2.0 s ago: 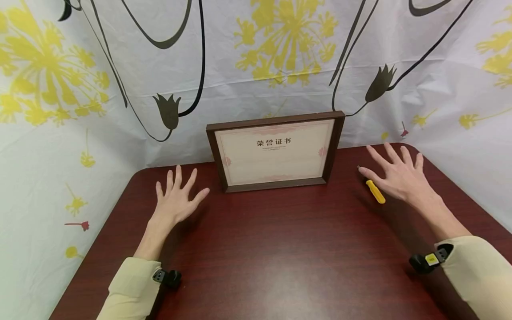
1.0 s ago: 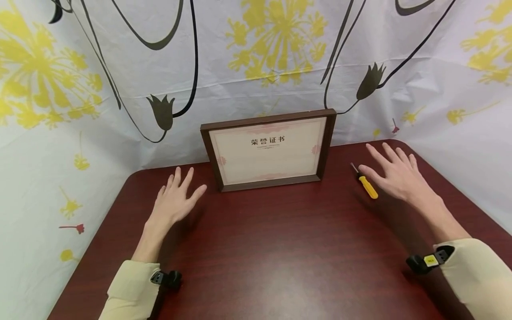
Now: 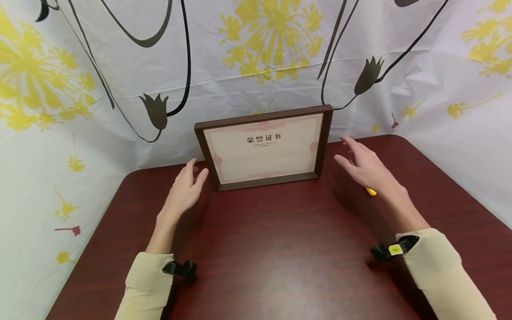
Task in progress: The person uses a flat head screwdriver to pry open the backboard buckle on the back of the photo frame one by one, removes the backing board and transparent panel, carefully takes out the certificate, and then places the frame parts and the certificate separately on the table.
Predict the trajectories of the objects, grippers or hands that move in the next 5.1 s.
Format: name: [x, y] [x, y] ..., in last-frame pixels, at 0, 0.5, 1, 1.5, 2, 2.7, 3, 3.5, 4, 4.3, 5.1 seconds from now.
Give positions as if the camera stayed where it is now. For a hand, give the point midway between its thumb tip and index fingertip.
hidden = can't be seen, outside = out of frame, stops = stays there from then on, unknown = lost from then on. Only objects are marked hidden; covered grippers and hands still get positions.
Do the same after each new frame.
brown wooden photo frame: [265, 149] [265, 148] [265, 151] [268, 160] [273, 172] [278, 186] [281, 194] [283, 200] [285, 204] stops
left hand: [206, 163] [210, 158] [208, 158] [210, 166] [212, 175] [220, 193] [222, 195] [225, 202] [229, 206] [228, 208] [232, 200]
right hand: [344, 147] [327, 148] [324, 148] [336, 148] [340, 157] [340, 167] [340, 179] [341, 187] [343, 197] [343, 196] [349, 201]

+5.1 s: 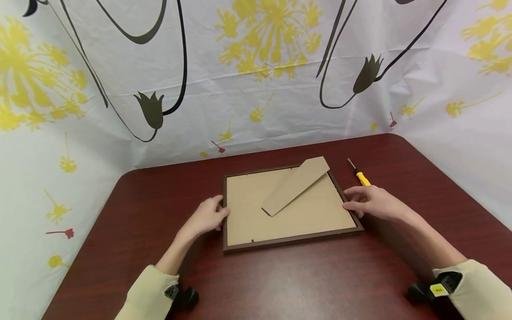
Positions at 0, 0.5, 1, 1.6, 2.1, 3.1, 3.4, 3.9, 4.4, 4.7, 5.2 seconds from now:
brown wooden photo frame: [286, 206] [286, 207] [278, 211] [279, 211] [280, 213] [280, 217] [282, 215] [281, 207] stops
left hand: [229, 200] [228, 186] [219, 208] [223, 199] [226, 212] [245, 198] [244, 205] stops
right hand: [348, 201] [350, 209] [344, 190] [352, 196] [344, 184] [331, 215] [329, 206] [320, 189] [353, 175] [368, 178] [369, 183]

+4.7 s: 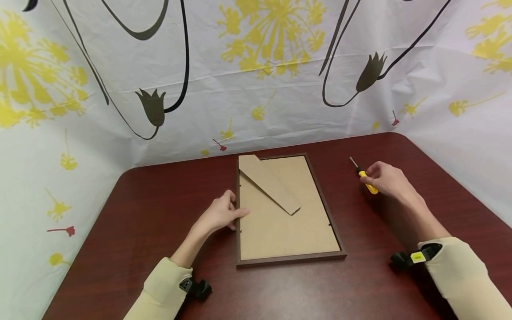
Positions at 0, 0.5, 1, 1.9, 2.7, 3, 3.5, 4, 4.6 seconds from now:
yellow-handled flat head screwdriver: [363, 175] [362, 177] [339, 167] [281, 213] [267, 217] [258, 213] [245, 211] [253, 202] [263, 190]
right hand: [371, 177] [371, 182] [353, 170] [291, 219] [273, 225] [268, 222] [256, 215] [242, 214] [275, 196]

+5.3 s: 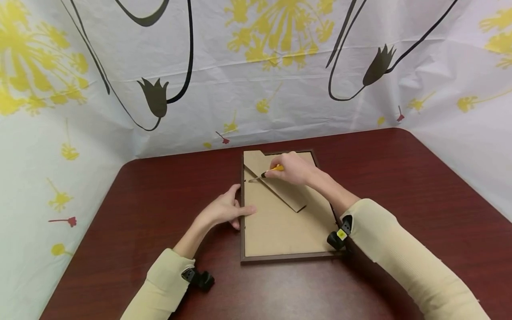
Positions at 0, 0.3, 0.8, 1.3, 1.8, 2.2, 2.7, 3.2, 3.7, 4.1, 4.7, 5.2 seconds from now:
yellow-handled flat head screwdriver: [270, 172] [267, 172] [263, 169] [255, 165] [256, 167] [256, 168] [257, 169] [282, 174] [304, 196] [305, 195] [305, 184] [306, 213]
left hand: [252, 195] [251, 193] [251, 193] [252, 194] [251, 194] [251, 193] [251, 193] [250, 191] [249, 185] [247, 190] [243, 193] [244, 184]
right hand: [273, 176] [270, 175] [267, 172] [261, 169] [241, 168] [240, 168] [261, 175] [286, 179] [311, 201] [313, 199] [312, 190] [312, 218]

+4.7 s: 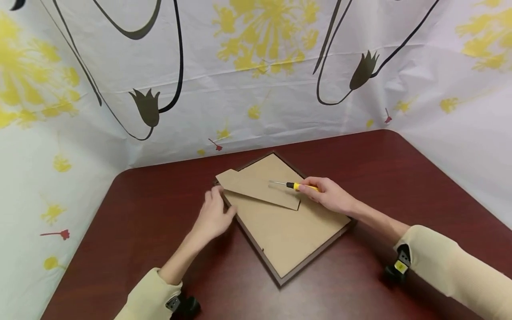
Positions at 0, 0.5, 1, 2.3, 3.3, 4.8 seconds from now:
yellow-handled flat head screwdriver: [296, 187] [297, 215] [302, 196] [300, 206] [318, 176] [306, 156]
left hand: [236, 198] [237, 189] [232, 206] [234, 206] [253, 210] [253, 212]
right hand: [304, 192] [303, 220] [308, 198] [307, 209] [321, 175] [314, 161]

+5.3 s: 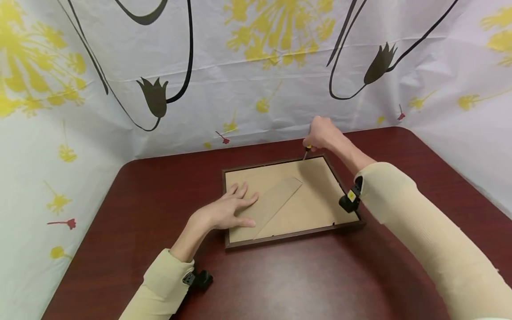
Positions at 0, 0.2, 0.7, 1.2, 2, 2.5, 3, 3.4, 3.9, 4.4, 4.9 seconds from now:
yellow-handled flat head screwdriver: [308, 148] [307, 144] [309, 144] [311, 144] [308, 141] [321, 150] [326, 147] [346, 138] [371, 135] [384, 152] [388, 182]
right hand: [314, 145] [309, 141] [311, 141] [310, 144] [309, 139] [325, 148] [332, 146] [350, 137] [375, 135] [390, 148] [392, 178]

